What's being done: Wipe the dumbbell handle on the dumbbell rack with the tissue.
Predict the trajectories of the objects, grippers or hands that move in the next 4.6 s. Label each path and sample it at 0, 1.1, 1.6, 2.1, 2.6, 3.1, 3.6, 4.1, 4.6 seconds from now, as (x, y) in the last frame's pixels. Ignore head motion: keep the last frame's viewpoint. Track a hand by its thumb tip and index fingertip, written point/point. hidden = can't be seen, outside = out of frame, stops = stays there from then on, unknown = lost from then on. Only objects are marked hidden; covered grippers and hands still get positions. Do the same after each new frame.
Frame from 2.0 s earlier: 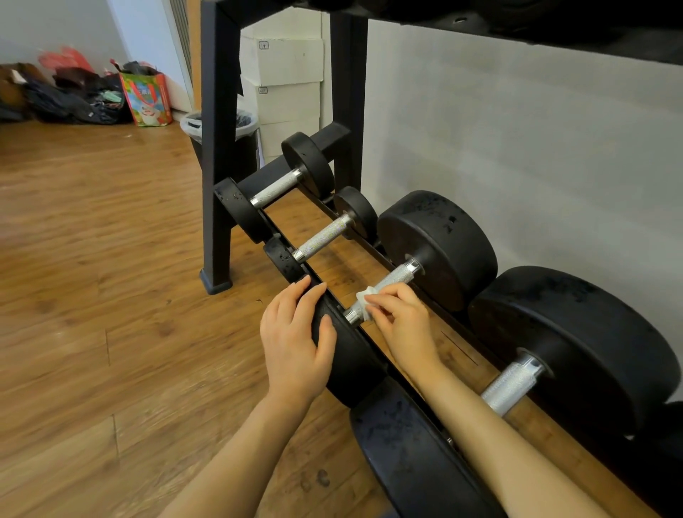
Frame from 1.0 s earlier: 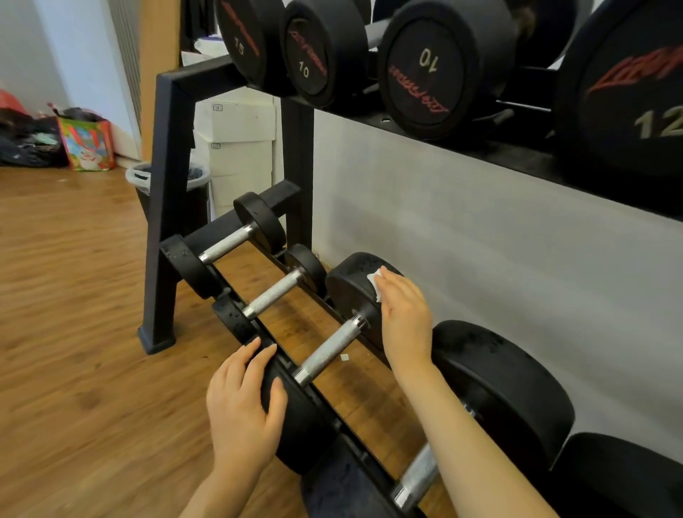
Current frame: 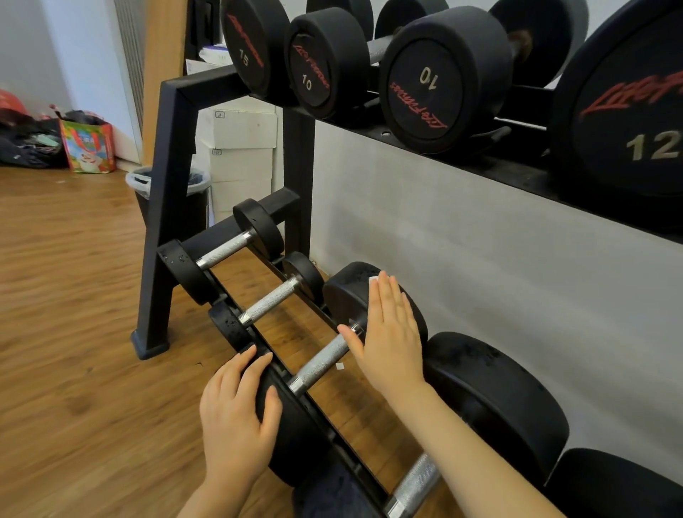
white tissue: (374, 280) hidden hidden (340, 287) (344, 285) (332, 291) (274, 288) stops
left hand: (272, 386)/(269, 356) (270, 386)/(271, 357) (271, 385)/(271, 356) (269, 385)/(270, 358) (271, 385)/(272, 357) (234, 339)/(236, 323) (207, 296)/(207, 282) (237, 299)/(239, 289) (235, 305)/(242, 300)
right hand: (339, 323)/(376, 276) (324, 302)/(338, 257) (326, 303)/(326, 268) (345, 293)/(342, 278) (345, 308)/(346, 291) (334, 309)/(333, 290) (276, 298)/(275, 284) (272, 296)/(274, 283) (276, 291)/(280, 283)

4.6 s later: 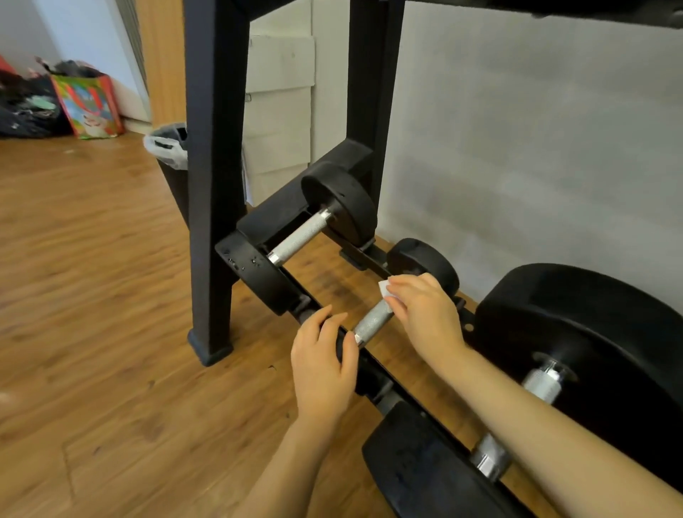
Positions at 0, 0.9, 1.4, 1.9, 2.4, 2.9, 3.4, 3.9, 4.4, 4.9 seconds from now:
white tissue: (385, 288) (392, 287) (380, 296) (394, 291) (384, 295) (392, 290) (397, 289) (397, 285) (402, 288) (406, 287)
right hand: (388, 298)/(390, 284) (393, 300)/(392, 268) (365, 317)/(383, 278) (391, 301)/(396, 266) (395, 314)/(383, 283) (401, 305)/(397, 270) (407, 305)/(404, 271) (400, 323)/(404, 302) (404, 304)/(408, 279) (410, 311)/(408, 280)

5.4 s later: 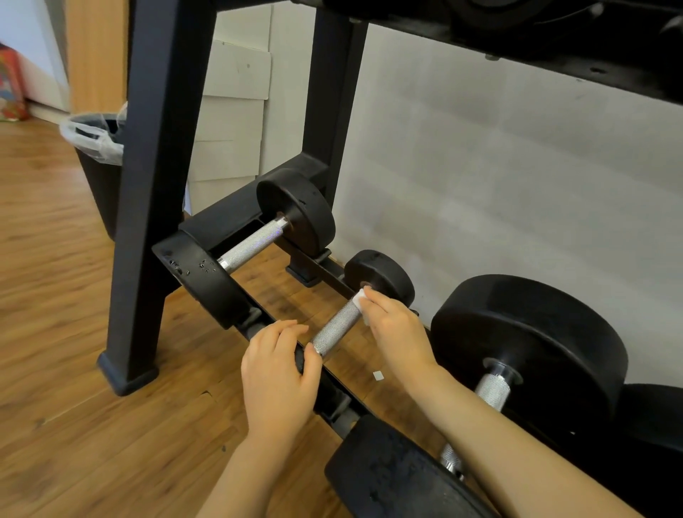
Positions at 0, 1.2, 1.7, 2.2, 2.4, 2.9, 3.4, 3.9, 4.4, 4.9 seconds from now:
white tissue: (360, 299) (349, 309) (355, 300) (342, 312) (338, 311) (343, 307) (332, 318) (333, 312) (338, 312) (333, 320)
left hand: (308, 346)/(308, 331) (307, 347)/(307, 334) (308, 352)/(299, 324) (303, 364)/(289, 329) stops
right hand: (367, 332)/(361, 297) (359, 331)/(348, 302) (363, 319)/(352, 287) (358, 328)/(336, 300) (360, 337)/(338, 307) (354, 321)/(339, 298) (338, 318)/(328, 306) (334, 322)/(327, 309) (343, 320)/(332, 302) (342, 336)/(331, 301)

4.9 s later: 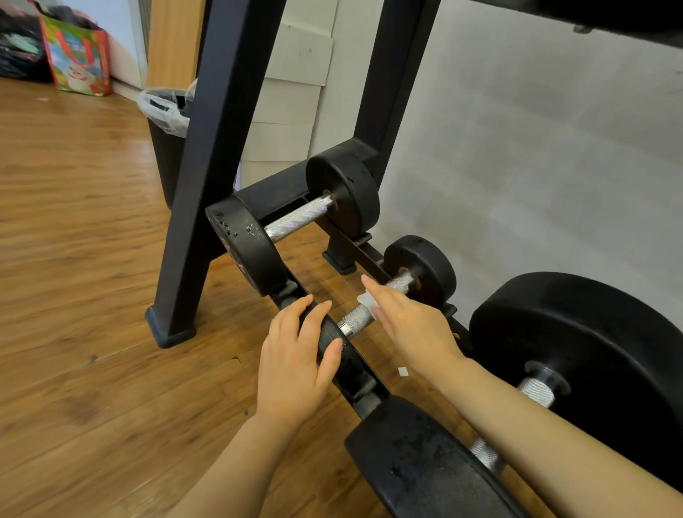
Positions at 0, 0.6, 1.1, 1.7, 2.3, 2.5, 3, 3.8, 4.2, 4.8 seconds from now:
white tissue: (367, 301) (363, 304) (367, 304) (376, 298) (378, 299) (382, 295) (377, 301) (374, 310) (360, 318) (345, 331)
left hand: (335, 335)/(325, 305) (336, 335)/(325, 304) (336, 335)/(325, 304) (336, 335)/(325, 304) (336, 335)/(326, 305) (335, 335)/(325, 305) (335, 334)/(326, 304) (336, 333)/(326, 304) (337, 333)/(326, 302) (333, 337)/(311, 302)
right hand: (375, 319)/(368, 282) (373, 315)/(361, 291) (374, 316)/(368, 293) (383, 307)/(379, 298) (385, 309)/(377, 294) (386, 305)/(380, 289) (384, 312)/(378, 296) (375, 317)/(370, 297) (366, 323)/(359, 308) (356, 336)/(345, 325)

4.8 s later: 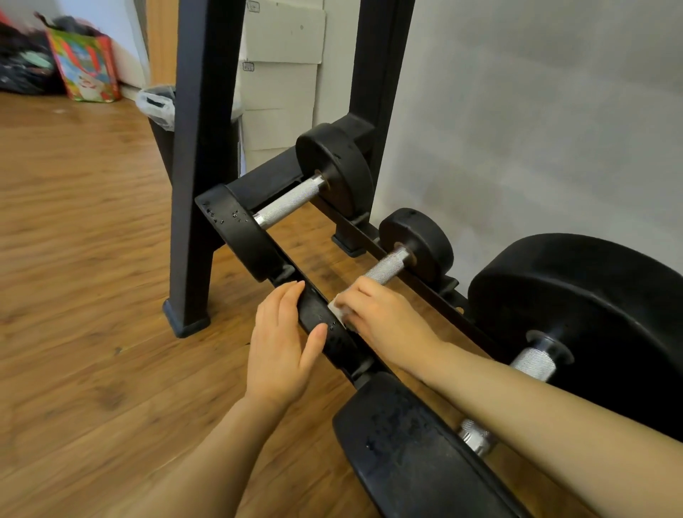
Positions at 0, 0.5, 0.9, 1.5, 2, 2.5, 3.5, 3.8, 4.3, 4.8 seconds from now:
white tissue: (338, 311) (343, 298) (333, 305) (335, 304) (351, 287) (349, 290) (327, 156) (331, 151) (316, 143) (323, 150)
left hand: (322, 317)/(302, 284) (324, 314)/(306, 284) (323, 315)/(306, 285) (323, 318)/(304, 283) (337, 321)/(305, 283) (330, 315)/(310, 280) (257, 191)/(250, 175) (251, 196)/(255, 197) (249, 197)/(255, 202) (249, 197)/(256, 203)
right hand: (349, 315)/(339, 305) (351, 297)/(339, 284) (342, 309)/(324, 290) (350, 301)/(330, 283) (368, 298)/(350, 272) (362, 300)/(343, 275) (332, 172)/(329, 135) (338, 182)/(338, 154) (323, 155)/(316, 121) (329, 169)/(325, 135)

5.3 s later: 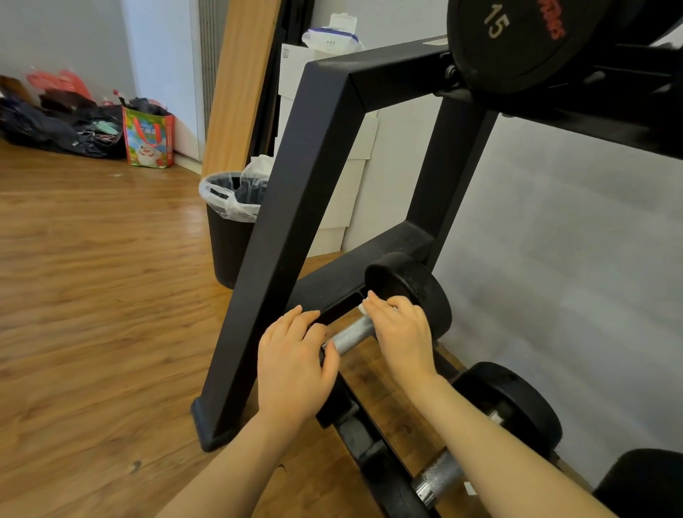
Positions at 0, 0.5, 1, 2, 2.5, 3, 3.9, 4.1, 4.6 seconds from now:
white tissue: (364, 309) (372, 310) (370, 310) (366, 321) (375, 319) (379, 319) (381, 318) (374, 322) (375, 322)
right hand: (367, 340)/(368, 304) (374, 334)/(377, 302) (372, 319)/(376, 293) (365, 340)/(372, 312) (377, 335)/(383, 319) (379, 340)/(383, 309) (381, 337)/(383, 310) (376, 333)/(375, 313) (375, 327)/(373, 312)

